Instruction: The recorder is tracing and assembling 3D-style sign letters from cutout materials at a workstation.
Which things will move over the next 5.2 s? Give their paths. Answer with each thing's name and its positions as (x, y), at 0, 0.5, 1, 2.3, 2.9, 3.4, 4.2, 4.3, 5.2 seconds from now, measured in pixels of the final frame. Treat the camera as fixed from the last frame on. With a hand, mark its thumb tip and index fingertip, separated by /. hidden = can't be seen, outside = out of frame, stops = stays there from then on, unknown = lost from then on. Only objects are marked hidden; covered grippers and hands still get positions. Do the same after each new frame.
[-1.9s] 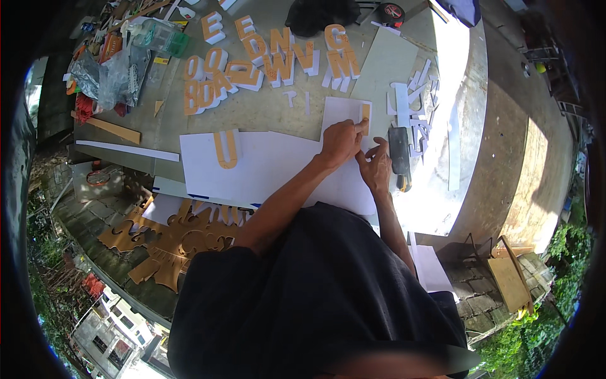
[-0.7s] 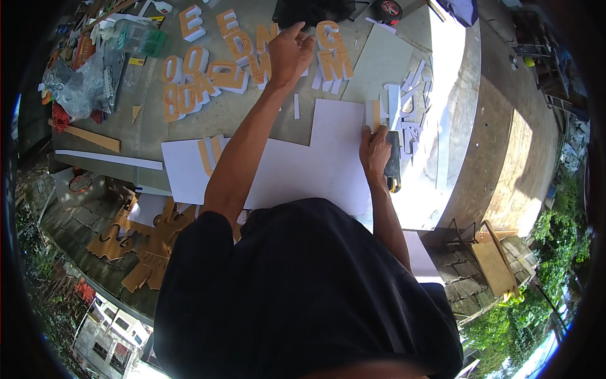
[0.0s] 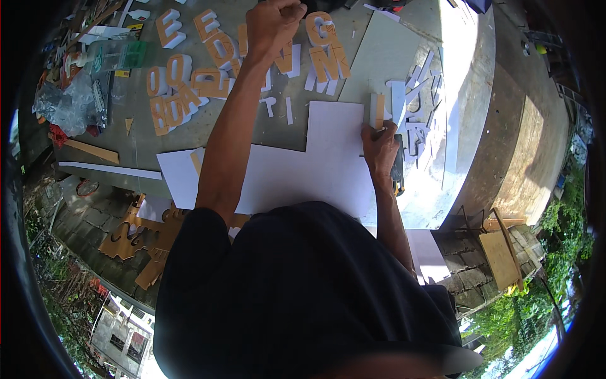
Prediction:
3D letter E with brown face and white sides: (170, 28) (170, 28) (170, 28) (170, 28) (170, 28) (170, 28) (170, 28) (170, 28) (184, 25)
left hand: (302, 10)/(296, 5) outside outside/(172, 376) (306, 131)/(302, 122) (296, 148)/(286, 128) (299, 144)/(288, 126) (299, 145)/(294, 128) (293, 145)/(287, 127) (184, 25)/(175, 30)
right hand: (367, 126)/(383, 124) (345, 155)/(350, 155) (344, 153)/(350, 154) (345, 151)/(349, 155) (345, 148)/(350, 152) (349, 144)/(354, 149) (356, 144)/(359, 145) (357, 149)/(359, 147) (329, 155)/(328, 151)

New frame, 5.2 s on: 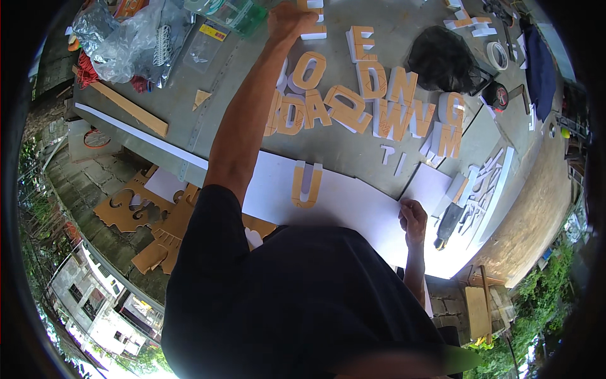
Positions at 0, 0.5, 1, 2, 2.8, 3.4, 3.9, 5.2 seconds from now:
3D letter E with brown face and white sides: (312, 17) (304, 12) (293, 19) (279, 23) (287, 18) (287, 19) (287, 18) (301, 14)
left hand: (316, 18)/(296, 15) (296, 16)/(287, 15) (285, 24)/(286, 18) (284, 28)/(291, 23) (293, 24)/(302, 21) (293, 28)/(301, 23) (296, 28)/(303, 24) (327, 33)/(309, 28)
right hand: (404, 207)/(402, 202) (403, 208)/(401, 205) (423, 181)/(410, 181) (314, 1)/(314, 3) (314, 1)/(314, 3) (313, 2)/(314, 4) outside/(315, 3) outside

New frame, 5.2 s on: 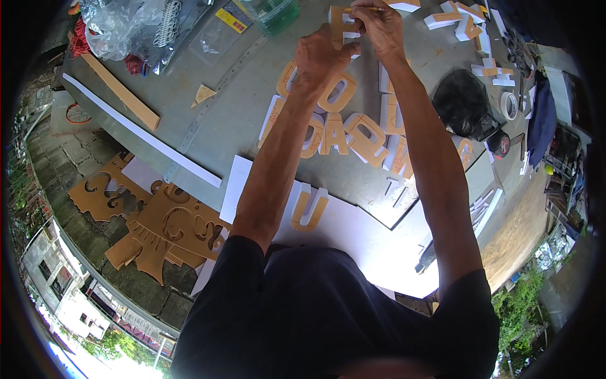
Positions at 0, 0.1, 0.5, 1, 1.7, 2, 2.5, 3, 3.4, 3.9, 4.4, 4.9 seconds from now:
3D letter E with brown face and white sides: (343, 27) (342, 26) (343, 25) (344, 28) (344, 28) (344, 28) (344, 28) (344, 28) (349, 32) (348, 32) (333, 15) (347, 29)
short yellow pencil: (367, 8) (367, 7) (363, 8) (358, 7) (351, 9) (367, 8) (403, 70) (378, 189) (386, 187) (382, 187) (385, 195) (387, 205)
left hand: (357, 51)/(338, 40) (359, 53)/(337, 38) (363, 54)/(340, 36) (363, 58)/(338, 36) (360, 58)/(338, 34) (362, 57)/(342, 34) (328, 39)/(317, 31) (325, 34)/(321, 34) (341, 38)/(325, 40) (343, 37)/(328, 34) (321, 27)/(316, 28) (338, 32)/(325, 34)
right hand: (351, 10)/(354, 7) (351, 8)/(353, 6) (347, 10)/(348, 8) (346, 10)/(350, 8) (344, 10)/(346, 8) (354, 5)/(358, 5) (400, 54)/(383, 63) (382, 177)/(364, 182) (397, 173)/(371, 182) (386, 176)/(367, 185) (392, 186)/(371, 193) (396, 196)/(373, 202)

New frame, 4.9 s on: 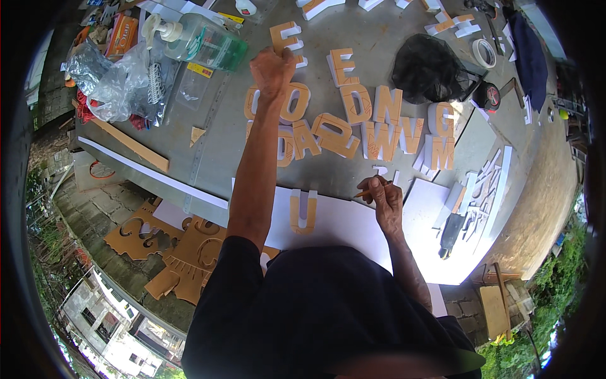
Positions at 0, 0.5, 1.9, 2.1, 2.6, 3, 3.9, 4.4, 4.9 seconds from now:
3D letter Y with brown face and white sides: (319, 6) (319, 6) (319, 6) (319, 6) (319, 6) (319, 6) hidden hidden (433, 230)
flat white letter Y cutout: hidden hidden hidden hidden hidden hidden (330, 5) (366, 116) (382, 232)
short yellow pencil: (371, 191) (372, 207) hidden hidden hidden hidden hidden hidden hidden
left hand: (286, 50)/(278, 55) (289, 50)/(276, 53) (263, 206)/(258, 200) (266, 222)/(262, 215) (285, 158)/(284, 146) (333, 31)/(318, 19) (315, 12)/(309, 1) (326, 4)/outside (376, 228)/(388, 223)
right hand: (374, 179)/(360, 192) (376, 199)/(363, 211) (378, 229)/(377, 227) (375, 236)/(375, 233) (393, 172)/(393, 166) (356, 13)/outside outside (471, 87)/(476, 82) (418, 231)/(424, 229)

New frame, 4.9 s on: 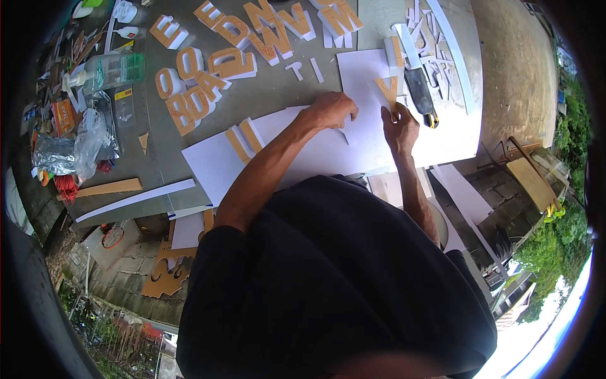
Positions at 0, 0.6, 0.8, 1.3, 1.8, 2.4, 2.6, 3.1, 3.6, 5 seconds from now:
3D letter Y with brown face and white sides: (388, 92) (389, 107) (389, 107) (389, 107) (389, 107) (389, 107) (389, 107) (389, 107) (387, 103) (386, 98)
flat white letter Y cutout: (347, 129) (350, 123) (348, 120) (347, 119) (340, 114) (348, 118) stops
short yellow pencil: hidden hidden hidden hidden (385, 104) (400, 114) (415, 107) (402, 112) (395, 113) (353, 100)
left hand: (339, 129)/(349, 118) (344, 135)/(338, 107) (351, 138)/(337, 109) (354, 137)/(336, 108) (352, 133)/(333, 106) (355, 138)/(336, 110) (354, 137)/(336, 109) (356, 138)/(336, 109) (357, 136)/(336, 106) (357, 137)/(343, 117)
right hand: (383, 109)/(392, 106) (396, 126)/(396, 124) (393, 133)/(378, 133) (390, 119)/(386, 110) (372, 113)/(384, 90) (383, 118)/(398, 92) (405, 104)/(401, 93) (387, 115)/(392, 102) (380, 114)/(395, 94) (345, 105)/(344, 99)

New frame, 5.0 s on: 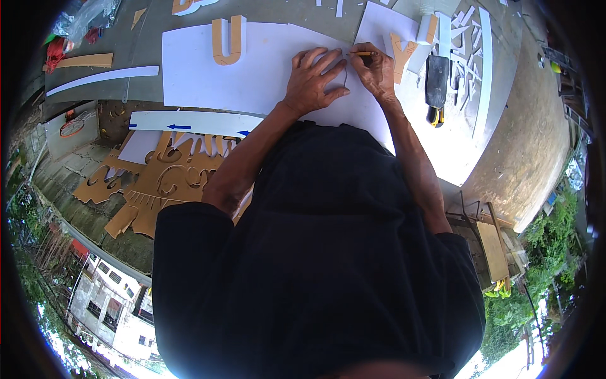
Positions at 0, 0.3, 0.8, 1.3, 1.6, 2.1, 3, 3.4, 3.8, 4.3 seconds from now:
short yellow pencil: (363, 54) (363, 53) (364, 52) (440, 79) (439, 47) (420, 40) (415, 40) (415, 39) (427, 76) hidden
right hand: (352, 54)/(353, 50) (353, 53)/(354, 49) (354, 53)/(355, 49) (432, 71)/(413, 71) (430, 44)/(411, 51) (406, 37)/(400, 37) (400, 37)/(398, 35) (402, 36)/(399, 35) (418, 63)/(420, 60) (389, 68)/(398, 74)

